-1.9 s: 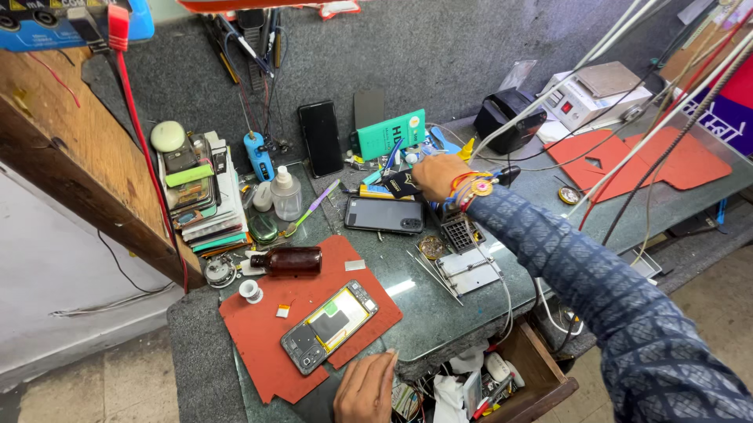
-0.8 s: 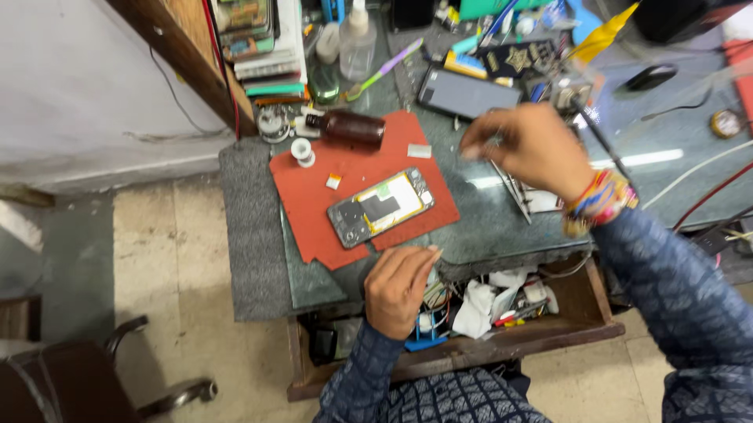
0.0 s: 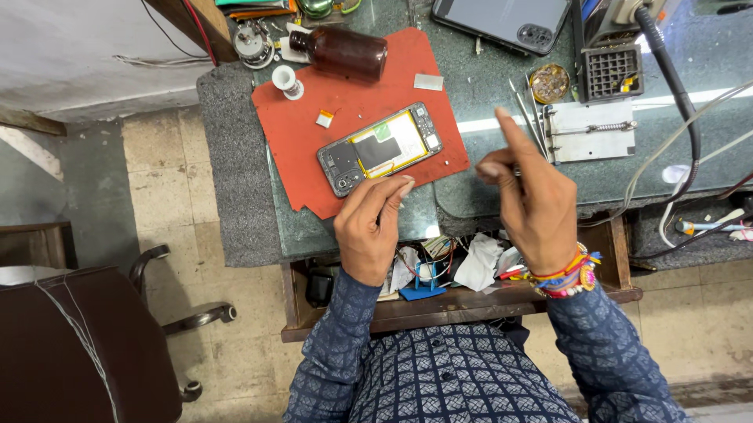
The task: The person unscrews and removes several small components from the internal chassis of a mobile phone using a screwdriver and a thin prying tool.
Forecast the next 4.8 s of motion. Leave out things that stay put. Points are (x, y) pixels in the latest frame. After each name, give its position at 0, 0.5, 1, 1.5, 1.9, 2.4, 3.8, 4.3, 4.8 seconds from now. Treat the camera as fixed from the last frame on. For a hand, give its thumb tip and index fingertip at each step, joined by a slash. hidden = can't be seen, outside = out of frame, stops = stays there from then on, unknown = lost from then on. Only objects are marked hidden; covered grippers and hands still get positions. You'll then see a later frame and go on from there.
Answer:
slim precision screwdriver: (513, 172) (492, 183) (473, 194) (472, 205) (471, 205) (465, 199) (461, 136) (452, 141) (459, 130)
left hand: (404, 187)/(404, 178) (410, 193)/(407, 184) (414, 185)/(411, 175) (425, 186)/(426, 173) (423, 191)/(425, 182) (425, 197)/(427, 179) (394, 186)/(351, 133) stops
right hand: (496, 162)/(502, 105) (488, 183)/(481, 160) (473, 199)/(470, 182) (464, 206)/(459, 190) (460, 209)/(457, 190) (458, 203)/(452, 189) (480, 154)/(457, 138) (478, 143)/(476, 123) (477, 151)/(453, 123)

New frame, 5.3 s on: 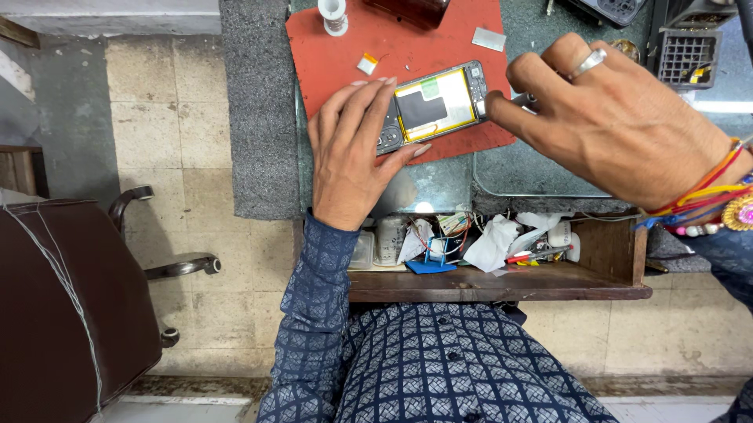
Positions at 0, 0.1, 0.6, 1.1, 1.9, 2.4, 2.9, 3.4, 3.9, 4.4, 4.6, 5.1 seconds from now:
slim precision screwdriver: (520, 102) (523, 100) (521, 106) (517, 105) (517, 105) (517, 106) (507, 103) (507, 104) (514, 104) (505, 107) (530, 113) (527, 128)
left hand: (422, 151)/(390, 83) (421, 151)/(390, 82) (422, 150)/(393, 83) (424, 151)/(393, 85) (423, 150)/(393, 82) (423, 148)/(393, 79) (425, 148)/(393, 79) (423, 147)/(392, 78) (424, 149)/(392, 80) (426, 149)/(403, 88) stops
right hand: (543, 124)/(498, 92) (546, 119)/(506, 87) (544, 132)/(512, 107) (545, 137)/(508, 108) (520, 124)/(516, 101) (532, 117)/(513, 76) (523, 129)/(499, 100) (518, 124)/(502, 101) (531, 127)/(500, 97) (529, 110)/(504, 96) (541, 123)/(528, 107) (529, 136)/(530, 123)

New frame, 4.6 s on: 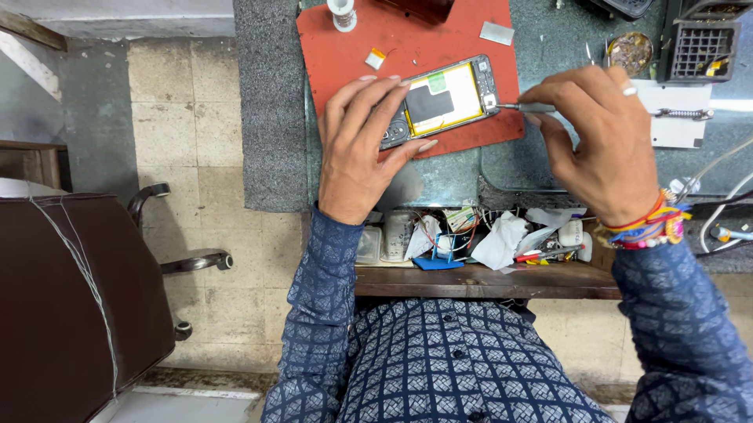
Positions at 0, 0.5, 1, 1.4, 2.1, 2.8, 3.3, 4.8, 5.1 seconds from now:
slim precision screwdriver: (529, 107) (529, 123) (494, 132) (464, 145) (455, 142) (466, 119) hidden (415, 116) (419, 94)
left hand: (428, 146)/(405, 86) (427, 145)/(403, 83) (426, 147)/(418, 109) (422, 154)/(422, 138) (417, 149)/(427, 123) (401, 148)/(367, 79) (399, 151)/(365, 78) (404, 148)/(369, 80) (405, 150)/(372, 82)
right hand: (542, 117)/(527, 100) (532, 131)/(532, 118) (500, 137)/(495, 121) (468, 144)/(457, 133) (463, 140)/(451, 129) (472, 138)/(434, 123) (434, 141)/(439, 123) (439, 142)/(406, 121) (459, 114)/(421, 96)

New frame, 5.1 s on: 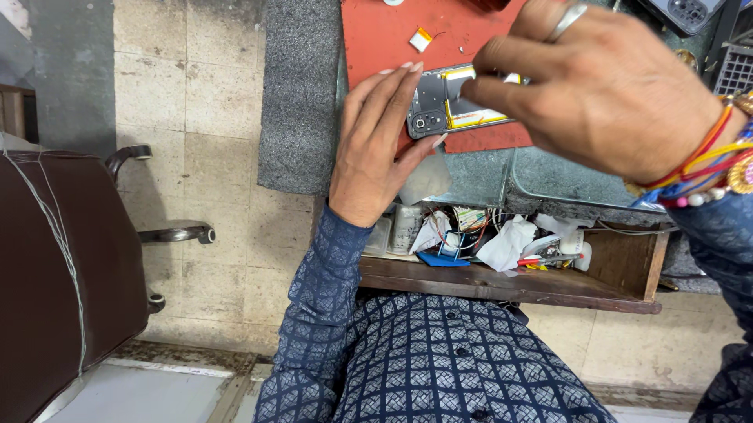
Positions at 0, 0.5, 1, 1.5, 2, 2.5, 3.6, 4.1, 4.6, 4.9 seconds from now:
slim precision screwdriver: (474, 86) (491, 45) hidden hidden hidden (466, 43) (478, 70) (465, 79) (453, 89) (458, 83)
right hand: (518, 113)/(481, 89) (491, 76)/(467, 60) (479, 71)/(473, 44) (452, 62)/(437, 35) (468, 64)/(439, 30) (469, 70)/(437, 38) (494, 103)/(468, 77) (486, 101)/(481, 77) (472, 109)/(429, 82) (477, 108)/(423, 70)

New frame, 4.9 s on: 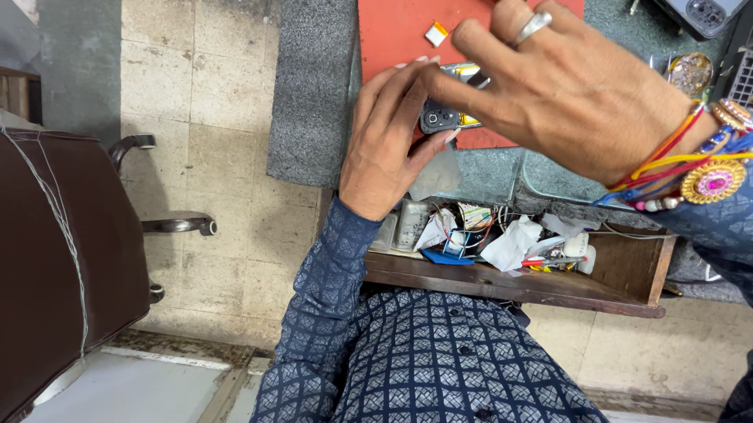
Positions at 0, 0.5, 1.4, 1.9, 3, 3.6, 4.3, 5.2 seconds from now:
opened smartphone with exposed battery: (485, 95) (485, 94) (487, 95) (488, 93) (517, 91) stops
slim precision screwdriver: (476, 80) (488, 73) (506, 75) (514, 81) (509, 107) (520, 69) hidden hidden
left hand: (450, 136)/(430, 67) (450, 136)/(431, 62) (453, 139)/(433, 57) (452, 136)/(424, 44) (452, 89)/(457, 82) (472, 141)/(455, 33) (470, 135)/(452, 42) (469, 129)/(441, 58)
right hand: (494, 107)/(442, 65) (496, 107)/(472, 64) (510, 85)/(506, 73) (510, 88)/(513, 78) (507, 107)/(509, 103) (537, 82)/(513, 72) (523, 60)/(499, 52) (491, 86)/(465, 38)

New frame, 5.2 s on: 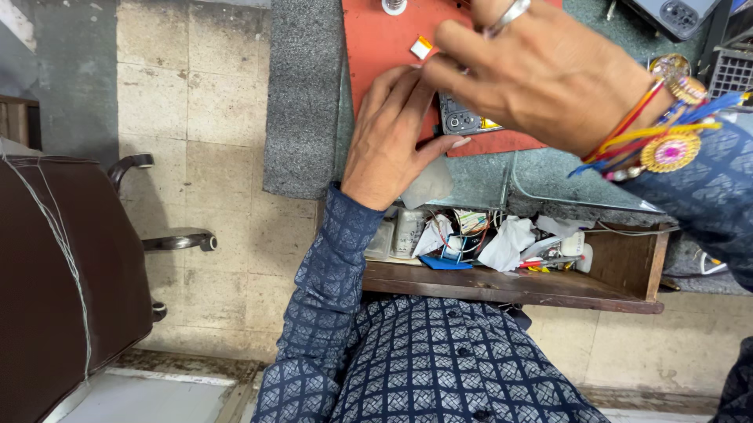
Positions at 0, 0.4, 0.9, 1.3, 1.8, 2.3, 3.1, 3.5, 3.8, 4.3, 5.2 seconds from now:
left hand: (460, 139)/(429, 73) (458, 139)/(429, 67) (455, 139)/(431, 57) (457, 138)/(430, 61) (456, 138)/(432, 63) (455, 141)/(431, 61) (456, 140)/(430, 62) (453, 139)/(427, 65) (453, 142)/(434, 66) stops
right hand: (477, 100)/(450, 56) (475, 85)/(462, 55) (469, 63)/(475, 34) (476, 75)/(459, 42) (466, 72)/(467, 42) (473, 66)/(485, 36) (469, 82)/(459, 49) (469, 85)/(446, 48) (471, 76)/(466, 51) (476, 71)/(472, 53) (477, 77)/(459, 45)

